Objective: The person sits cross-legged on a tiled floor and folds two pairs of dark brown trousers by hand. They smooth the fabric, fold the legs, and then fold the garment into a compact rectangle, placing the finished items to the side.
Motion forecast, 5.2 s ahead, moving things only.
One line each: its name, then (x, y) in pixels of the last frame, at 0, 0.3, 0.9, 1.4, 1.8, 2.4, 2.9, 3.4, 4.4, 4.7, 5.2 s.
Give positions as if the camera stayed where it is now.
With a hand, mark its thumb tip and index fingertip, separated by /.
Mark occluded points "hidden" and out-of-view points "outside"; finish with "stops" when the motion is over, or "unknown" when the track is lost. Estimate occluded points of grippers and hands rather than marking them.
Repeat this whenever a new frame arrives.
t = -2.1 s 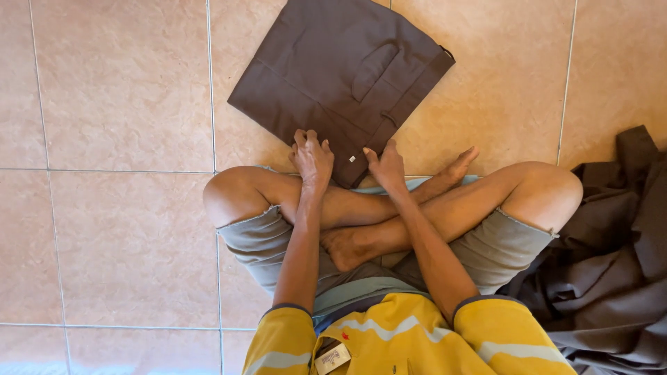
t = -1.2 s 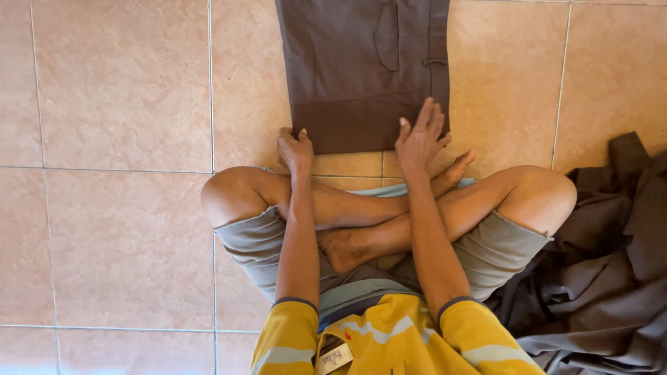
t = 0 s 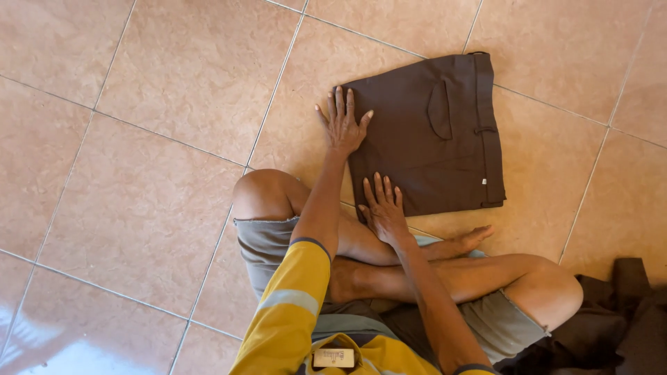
dark brown trousers: (425, 135) (427, 134) (431, 133) (395, 133) stops
left hand: (372, 112)/(350, 90) (369, 108)/(351, 83) (359, 179)/(346, 156) (351, 148)/(333, 123) (378, 162)/(351, 130) (378, 161)/(349, 129) (336, 137)/(327, 123) (333, 137)/(312, 128) (336, 139)/(315, 131) (337, 140)/(317, 131) (338, 133)/(325, 119)
right hand: (361, 208)/(364, 180) (361, 209)/(365, 180) (366, 206)/(370, 183) (450, 188)/(466, 195) (419, 164)/(445, 150) (438, 167)/(471, 163) (441, 171)/(453, 179) (449, 165)/(455, 181) (435, 166)/(456, 175) (434, 164)/(456, 173) (446, 146)/(453, 143)

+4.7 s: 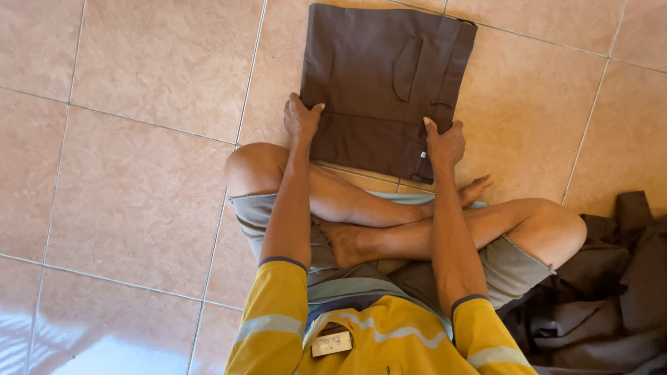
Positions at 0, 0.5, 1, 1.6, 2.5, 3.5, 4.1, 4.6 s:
dark brown trousers: (384, 92) (390, 84) (241, 74) (126, 197) (130, 209) stops
left hand: (322, 107)/(300, 100) (321, 98)/(306, 85) (127, 149)/(120, 167) (123, 271)/(114, 288) (159, 247)/(117, 265) (628, 259)/outside outside (626, 301)/outside
right hand: (425, 120)/(448, 127) (435, 98)/(442, 94) (278, 62)/(287, 69) (138, 174)/(108, 143) (165, 172)/(142, 135) outside (599, 336)/(608, 358) (635, 362)/outside

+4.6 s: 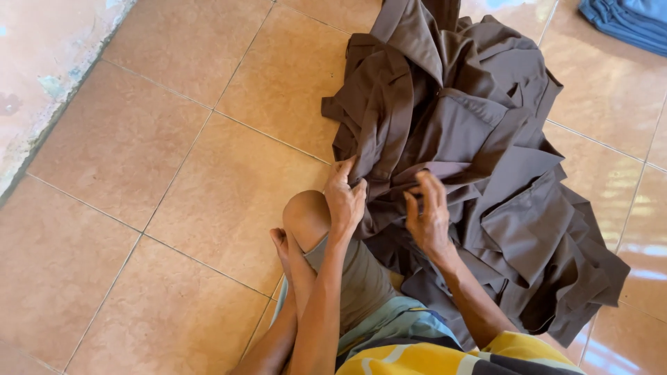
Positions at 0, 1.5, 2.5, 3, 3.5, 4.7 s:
dark brown trousers: (432, 115) (187, 294) (188, 297) (183, 307) (193, 315) (181, 338)
left hand: (363, 181)/(361, 158) (216, 353)/(197, 361) (229, 322)/(207, 300) (222, 333)/(190, 341) (221, 347)/(198, 347) (220, 301)/(221, 304)
right hand: (408, 194)/(417, 176) (235, 272)/(213, 228) (257, 373)/(241, 371) (250, 287)/(230, 275) (252, 299)/(242, 274) (251, 279)/(246, 271)

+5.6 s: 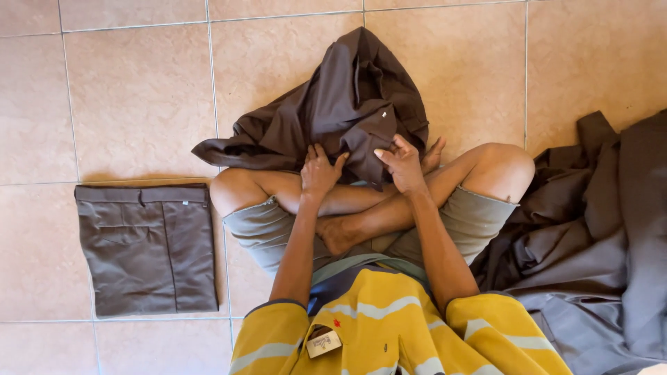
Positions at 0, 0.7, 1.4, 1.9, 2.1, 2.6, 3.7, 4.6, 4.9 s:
dark brown trousers: (339, 112) (342, 108) (338, 111) (329, 113) (329, 113) (317, 114) (297, 117) (322, 91) (322, 88)
left hand: (348, 157)/(317, 145) (382, 161)/(378, 131) (376, 153)/(375, 142) (249, 125)/(252, 126) (255, 128)/(258, 130) (261, 117)/(260, 115) (278, 96)/(270, 91) (231, 118)/(231, 125) (176, 131)/(175, 137)
right hand: (373, 151)/(379, 136) (385, 154)/(392, 141) (384, 152)/(384, 140) (392, 179)/(378, 150) (404, 174)/(403, 138) (391, 163)/(400, 152) (332, 172)/(333, 172) (332, 174)/(329, 148) (447, 128)/(449, 117)

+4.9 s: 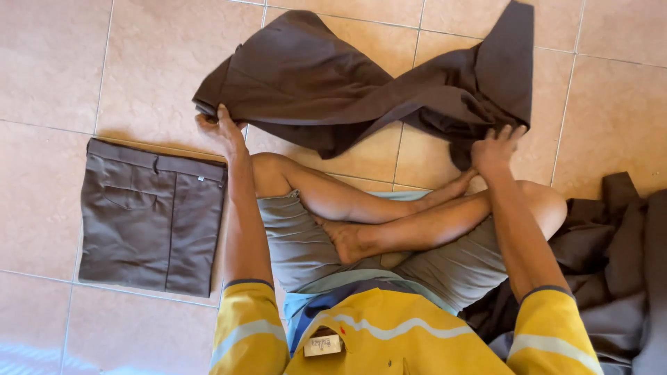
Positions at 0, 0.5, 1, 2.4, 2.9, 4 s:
dark brown trousers: (370, 94) (385, 98) (383, 96) (372, 103) (378, 118) (415, 112)
left hand: (219, 104)/(215, 110) (222, 111)/(216, 117) (221, 109)/(215, 114) (215, 120)/(212, 125) (209, 120)/(202, 124) (283, 90)/(255, 78)
right hand: (479, 159)/(481, 150) (426, 133)/(414, 110) (428, 120)/(446, 122) (415, 74)/(414, 76) (408, 162)/(406, 159) (442, 119)/(439, 117)

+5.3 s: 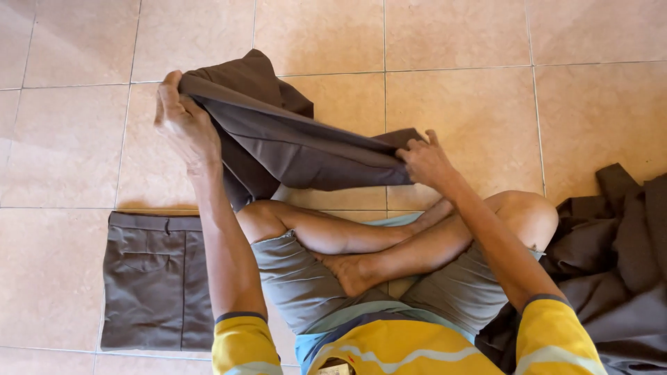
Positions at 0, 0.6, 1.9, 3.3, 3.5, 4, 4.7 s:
dark brown trousers: (292, 135) (350, 125) (340, 131) stops
left hand: (176, 96)/(181, 73) (232, 194)/(240, 181) (312, 170)/(317, 164) (326, 182)/(327, 178) (327, 184)/(329, 181) (330, 188)/(331, 185) (331, 190)/(333, 185)
right hand: (407, 165)/(399, 154) (439, 178)/(435, 168) (453, 156)/(461, 159) (465, 158)/(467, 158) (459, 149)/(472, 156) (464, 153)/(467, 157) (471, 158)/(472, 157)

